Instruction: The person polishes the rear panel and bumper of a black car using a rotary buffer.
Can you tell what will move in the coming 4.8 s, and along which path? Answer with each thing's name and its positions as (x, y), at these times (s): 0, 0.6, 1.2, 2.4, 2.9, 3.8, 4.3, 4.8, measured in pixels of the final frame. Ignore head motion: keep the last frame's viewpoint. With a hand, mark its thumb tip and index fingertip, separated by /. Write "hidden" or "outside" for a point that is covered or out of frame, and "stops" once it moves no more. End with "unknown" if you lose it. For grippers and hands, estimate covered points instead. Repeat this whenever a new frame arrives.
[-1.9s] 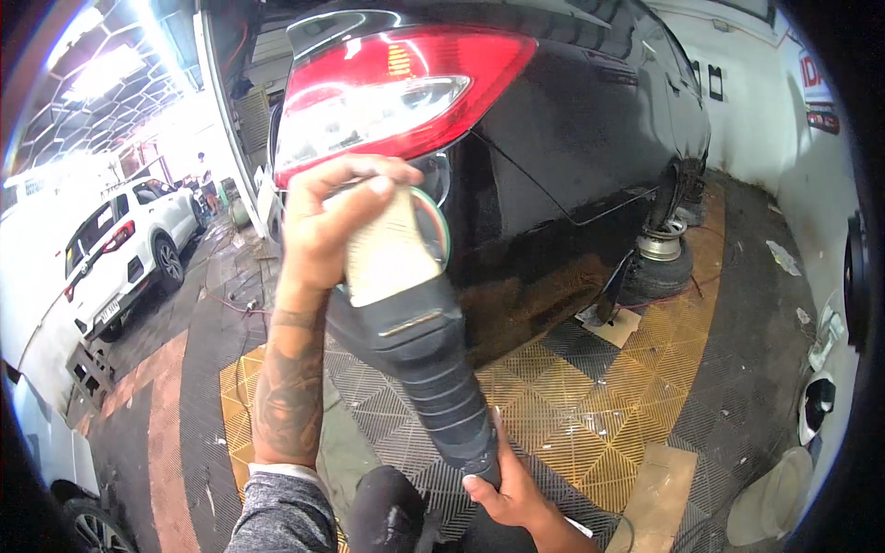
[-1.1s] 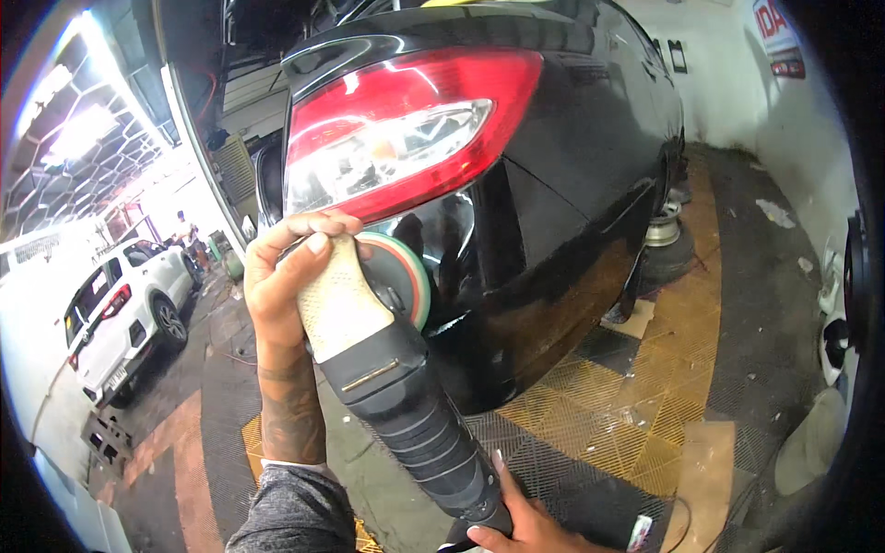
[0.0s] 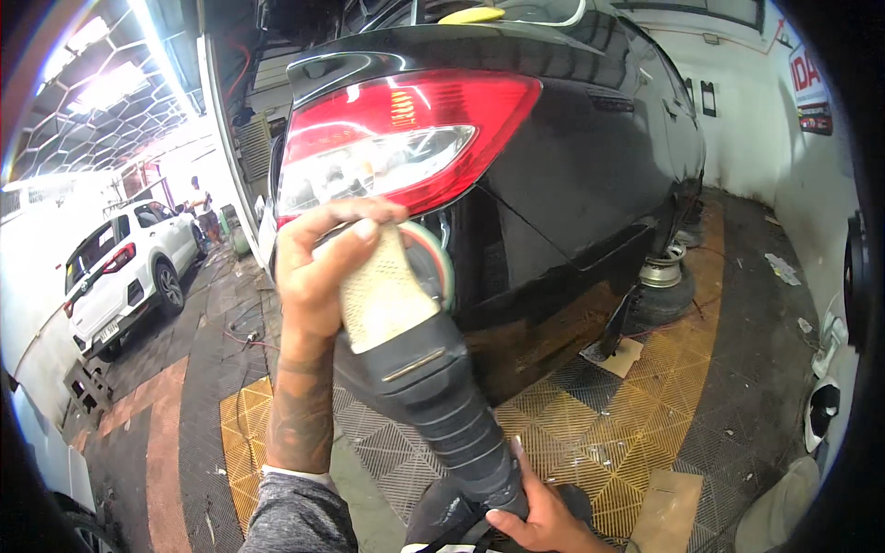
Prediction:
black rotary buffer with cream head and green pad: (419, 371) (479, 350) (398, 388) (384, 385) (483, 353) (335, 374) (332, 367) (347, 359)
left hand: (363, 231)/(386, 215) (459, 209)/(472, 202) (352, 253)/(380, 243) (326, 247)/(353, 232) (474, 196)/(490, 204) (279, 233)/(308, 226) (272, 227)/(300, 215) (269, 230)/(295, 209)
right hand: (492, 518)/(516, 442) (519, 498)/(534, 436) (455, 529)/(490, 461) (446, 536)/(483, 460) (514, 511)/(531, 449) (414, 549)/(447, 466) outside/(451, 459) outside/(493, 458)

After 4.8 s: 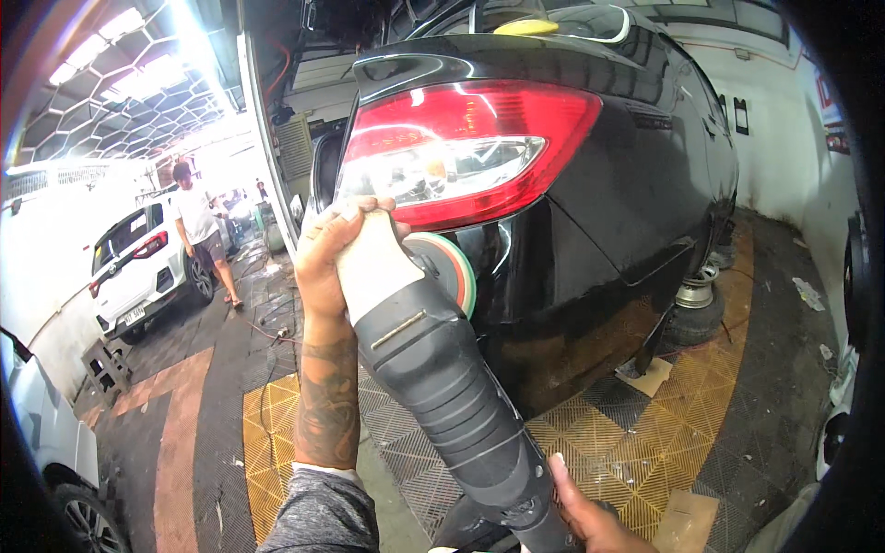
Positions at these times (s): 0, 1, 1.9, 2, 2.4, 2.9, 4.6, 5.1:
black rotary buffer with cream head and green pad: (422, 354) (590, 353) (435, 402) (431, 399) (416, 371) (542, 358) (519, 398) (536, 397)
left hand: (341, 220)/(367, 202) (635, 223)/(627, 225) (404, 263)/(432, 253) (399, 257)/(429, 248) (370, 239)/(393, 222) (574, 235)/(579, 207) (565, 287)/(564, 262) (579, 282)/(582, 271)
right hand: outside/(548, 459) (577, 503)/(566, 471) (461, 548)/(501, 482) (459, 547)/(503, 480) (463, 532)/(500, 458) (528, 523)/(546, 461) (517, 526)/(532, 469) (526, 524)/(535, 473)

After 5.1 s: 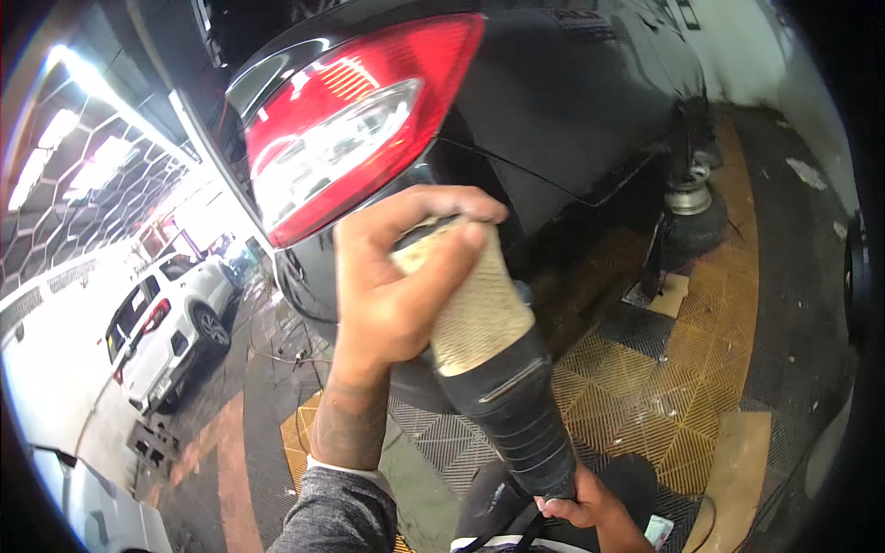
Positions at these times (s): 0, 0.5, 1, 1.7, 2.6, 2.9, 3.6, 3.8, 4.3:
black rotary buffer with cream head and green pad: (498, 376) (358, 393) (370, 380) (313, 366) (523, 309) (473, 336) (278, 377) (284, 365) (287, 373)
left hand: (467, 234)/(478, 217) (260, 282)/(277, 250) (275, 246)/(301, 216) (234, 243)/(255, 218) (478, 136)/(488, 125) (416, 168)/(422, 143) (213, 272)/(225, 252) (220, 256)/(233, 234) (215, 262)/(229, 239)
right hand: (541, 509)/(548, 446) (473, 541)/(502, 457) outside/(510, 467) outside/(475, 451) (579, 494)/(573, 442) (556, 510)/(552, 467) outside/(396, 431) outside/(414, 430) outside/(419, 431)

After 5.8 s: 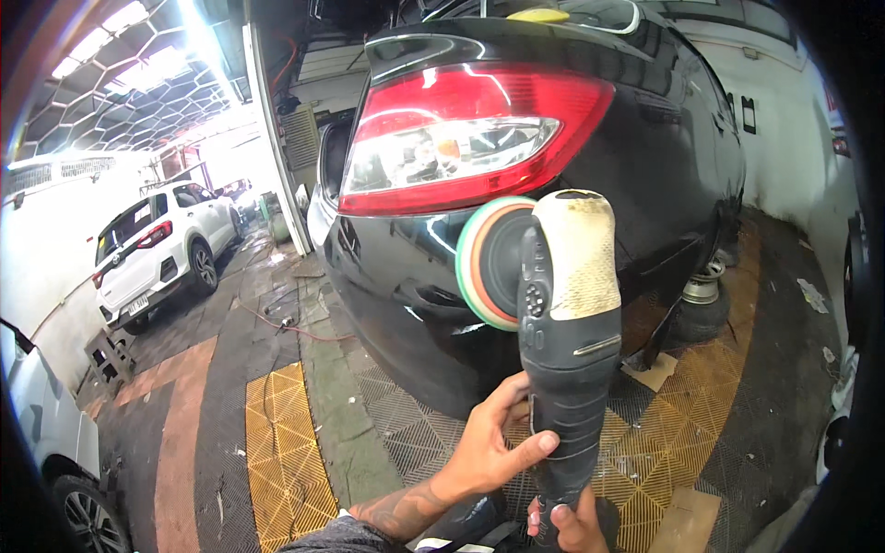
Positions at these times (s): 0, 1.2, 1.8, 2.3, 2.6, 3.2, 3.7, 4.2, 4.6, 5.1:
black rotary buffer with cream head and green pad: (567, 353) (549, 363) (460, 363) (500, 351) (407, 347) (442, 354) (566, 341) (520, 357) (401, 341) (558, 338)
left hand: (550, 426)/(539, 369) (556, 414)/(572, 376) (458, 415)/(506, 374) (524, 221)/(516, 171) (355, 211)/(384, 186) (394, 209)/(421, 187) (595, 205)/(596, 200) (529, 220)/(543, 203) (347, 211)/(374, 188) (565, 190)/(571, 183)
right hand: (562, 506)/(547, 482) (521, 524)/(521, 496) (477, 536)/(509, 475) (500, 525)/(521, 476) (455, 535)/(512, 440) (495, 518)/(520, 442) (555, 498)/(579, 424) (525, 511)/(548, 438) (464, 532)/(494, 434) (554, 494)/(591, 416)

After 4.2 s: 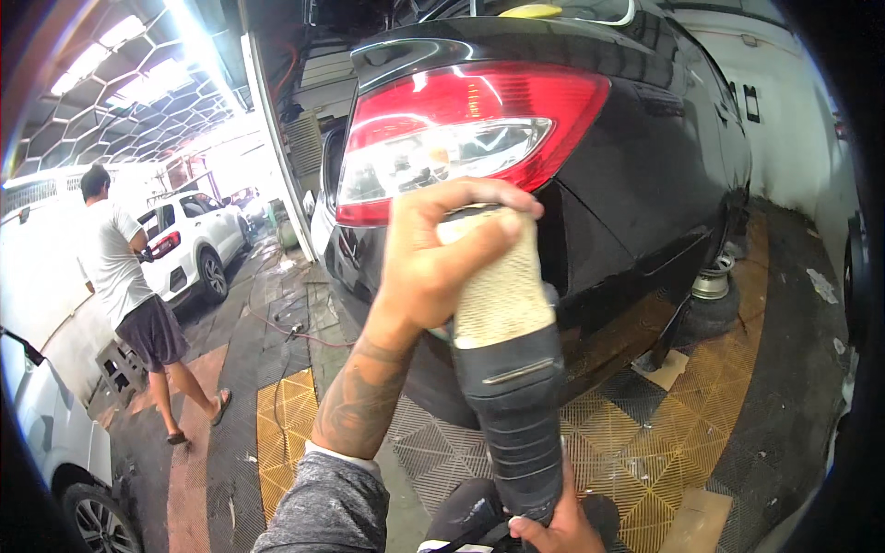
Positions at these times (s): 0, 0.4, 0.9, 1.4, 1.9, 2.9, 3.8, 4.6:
black rotary buffer with cream head and green pad: (509, 369) (385, 357) (548, 349) (534, 362) (608, 319) (574, 396) (425, 411) (436, 415)
left hand: (509, 227)/(526, 207) (326, 227)/(353, 201) (547, 193)/(555, 184) (540, 215)/(550, 203) (629, 183)/(623, 173) (626, 305)/(627, 289) (371, 294)/(397, 264) (403, 304)/(423, 268)
right hand: (519, 523)/(546, 446) (455, 545)/(487, 446) (552, 505)/(590, 424) (541, 505)/(566, 429) (610, 459)/(603, 403) (536, 513)/(538, 480) (456, 544)/(505, 466) (474, 546)/(515, 466)

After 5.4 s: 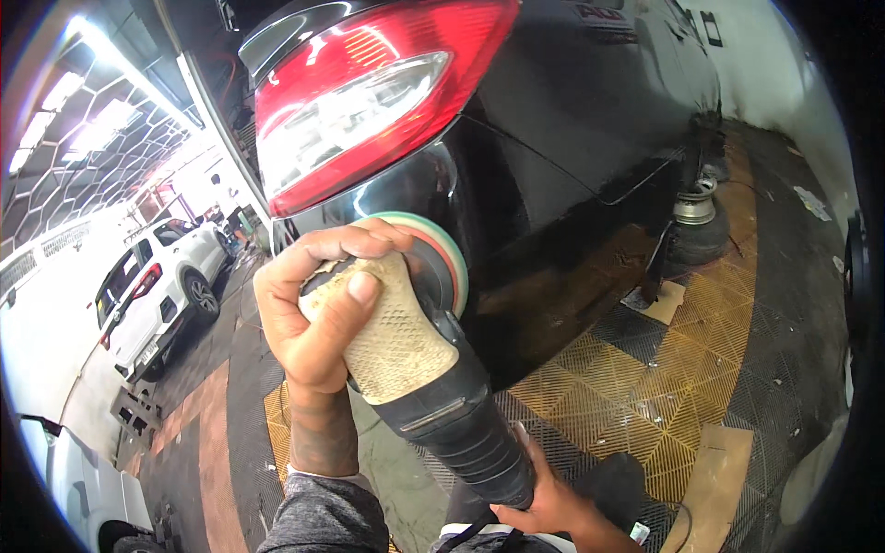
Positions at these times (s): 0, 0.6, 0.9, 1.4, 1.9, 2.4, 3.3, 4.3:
black rotary buffer with cream head and green pad: (429, 390) (335, 380) (423, 392) (496, 368) (327, 383) (298, 369) (388, 360) (305, 366)
left hand: (370, 285)/(381, 242) (235, 283)/(251, 244) (338, 271)/(356, 230) (452, 226)/(465, 205) (241, 286)/(255, 253) (222, 280)/(235, 251) (292, 211)/(321, 176) (233, 247)/(255, 219)
right hand: (493, 512)/(521, 426) (443, 522)/(470, 433) (492, 510)/(522, 426) (520, 509)/(536, 444) (425, 516)/(457, 434) (390, 509)/(414, 425) (480, 508)/(514, 405) (398, 524)/(434, 423)

